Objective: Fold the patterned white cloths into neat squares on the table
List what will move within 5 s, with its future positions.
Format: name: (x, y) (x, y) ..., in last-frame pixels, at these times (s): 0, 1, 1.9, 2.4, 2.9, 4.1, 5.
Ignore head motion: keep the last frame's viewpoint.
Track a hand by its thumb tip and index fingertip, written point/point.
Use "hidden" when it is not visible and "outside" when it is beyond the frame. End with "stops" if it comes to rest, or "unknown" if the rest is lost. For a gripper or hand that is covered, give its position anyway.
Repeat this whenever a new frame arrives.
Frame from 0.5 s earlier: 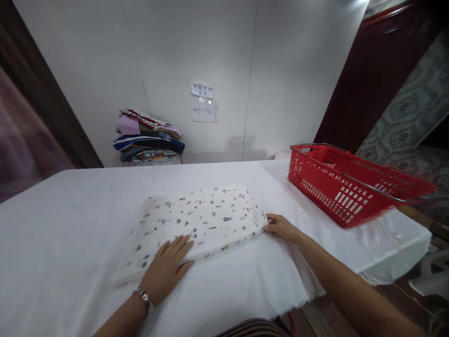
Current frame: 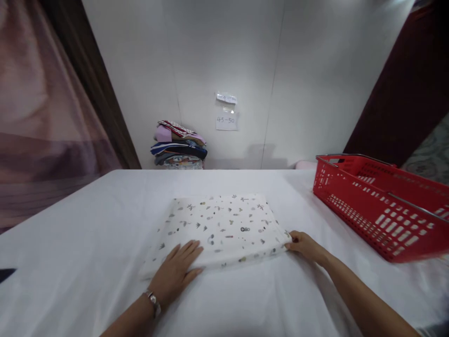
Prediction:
white patterned cloth: (220, 229) (222, 230) (221, 233) (227, 236) (225, 233) (219, 227) (213, 214)
left hand: (199, 268)/(204, 247) (162, 240)/(155, 246) (203, 201)/(205, 199) (208, 205)/(208, 201) (215, 195)/(207, 201) (192, 193)/(191, 190) (166, 251)/(178, 246)
right hand: (287, 245)/(288, 244) (242, 241)/(240, 227) (236, 197)/(235, 194) (244, 203)/(243, 197) (242, 198)/(245, 198) (250, 191)/(249, 185) (272, 228)/(264, 228)

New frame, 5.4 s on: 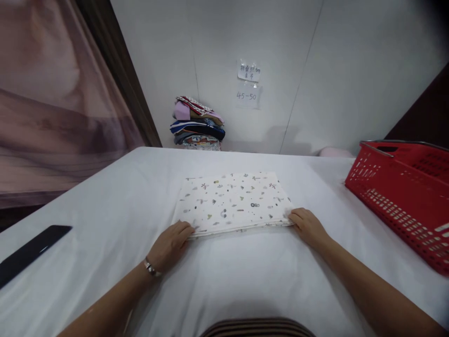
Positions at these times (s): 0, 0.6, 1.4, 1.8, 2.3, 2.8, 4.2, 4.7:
white patterned cloth: (234, 203) (232, 203) (233, 202) (234, 203) (234, 205) (229, 204) (225, 206) (225, 207)
left hand: (184, 240)/(196, 236) (228, 235)/(229, 229) (231, 227)/(236, 225) (230, 224)/(236, 218) (230, 233)/(236, 230) (231, 232)/(237, 232) (244, 232)/(249, 229) (244, 233)/(250, 230)
right hand: (296, 221)/(288, 221) (268, 227)/(261, 223) (262, 225)/(257, 223) (255, 226)/(249, 220) (259, 227)/(251, 225) (260, 228)/(253, 225) (294, 209)/(298, 211) (295, 215)/(299, 215)

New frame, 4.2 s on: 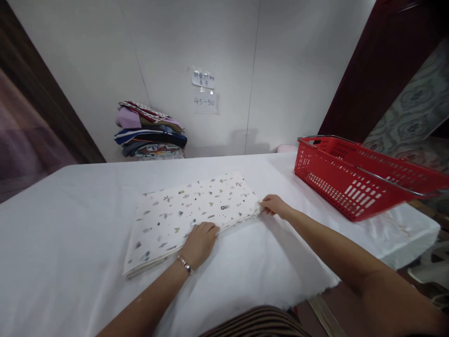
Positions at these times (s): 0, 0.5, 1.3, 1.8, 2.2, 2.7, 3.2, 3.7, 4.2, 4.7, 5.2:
white patterned cloth: (193, 215) (193, 216) (207, 210) (208, 212) (206, 211) (198, 213) (203, 211) (206, 210) (224, 198) (228, 200) (232, 201)
left hand: (215, 236)/(220, 232) (215, 237)/(221, 232) (216, 242)/(219, 238) (195, 252)/(198, 250) (131, 268)/(123, 283) (132, 266)/(125, 271) (134, 245)/(125, 248) (149, 219)/(152, 221) (244, 199)/(240, 194) unknown
right hand: (258, 202)/(262, 203) (260, 207)/(264, 207) (261, 209)/(265, 211) (260, 209)/(263, 206) (238, 222)/(235, 209) (237, 208)/(236, 198) (203, 202)/(206, 190) (195, 206)/(196, 198) (240, 179)/(228, 186) unknown

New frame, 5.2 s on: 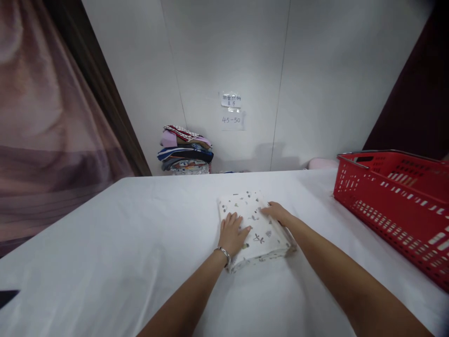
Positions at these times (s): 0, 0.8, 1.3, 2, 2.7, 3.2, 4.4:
left hand: (249, 228)/(243, 218) (247, 233)/(246, 227) (252, 240)/(250, 232) (260, 249)/(260, 237) (260, 251)/(260, 238) (233, 197)/(226, 199) (237, 235)/(224, 218)
right hand: (262, 211)/(264, 205) (270, 216)/(276, 214) (274, 219)/(279, 213) (247, 215)/(247, 201) (249, 203)/(252, 194) (252, 202)/(254, 194) (275, 234)/(280, 220)

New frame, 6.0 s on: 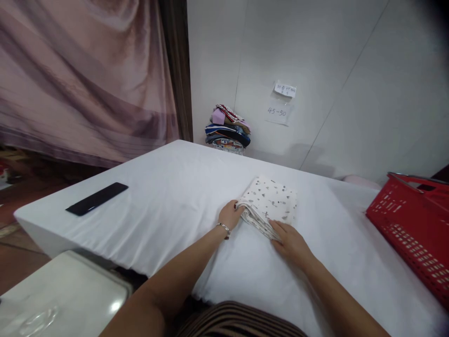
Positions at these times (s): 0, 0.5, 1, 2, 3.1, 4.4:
white patterned cloth: (269, 203) (267, 204) (266, 203) (272, 203) (265, 204) (252, 203)
left hand: (243, 207)/(241, 205) (236, 208)/(237, 202) (239, 208)/(237, 204) (251, 204)/(256, 196) (244, 201)/(237, 195) (281, 223)/(281, 218)
right hand: (277, 239)/(269, 221) (278, 239)/(268, 224) (278, 238)/(268, 224) (278, 239)/(268, 225) (291, 188)/(293, 185) (295, 218)/(295, 229)

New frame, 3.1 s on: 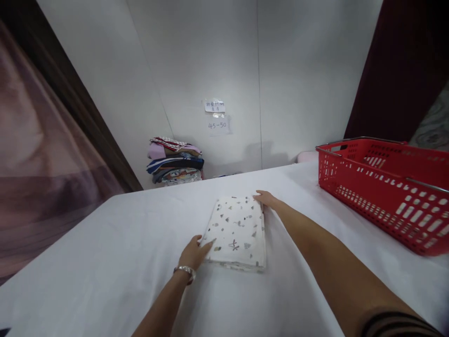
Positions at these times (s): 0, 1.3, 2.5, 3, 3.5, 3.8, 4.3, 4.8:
white patterned cloth: (236, 230) (216, 243) (216, 243) (217, 242) (217, 241) (217, 242) (221, 242) (223, 240)
left hand: (210, 242)/(202, 237) (253, 251)/(252, 243) (255, 235)/(255, 232) (258, 239)/(259, 235) (260, 243)/(262, 239) (262, 245)/(262, 240) (261, 253)/(263, 247) (212, 271)/(215, 266)
right hand: (254, 198)/(256, 192) (266, 234)/(271, 245) (264, 248)/(260, 239) (266, 244)/(263, 239) (270, 243)/(265, 240) (270, 245)/(264, 241) (265, 238)/(264, 242) (265, 239)/(265, 243)

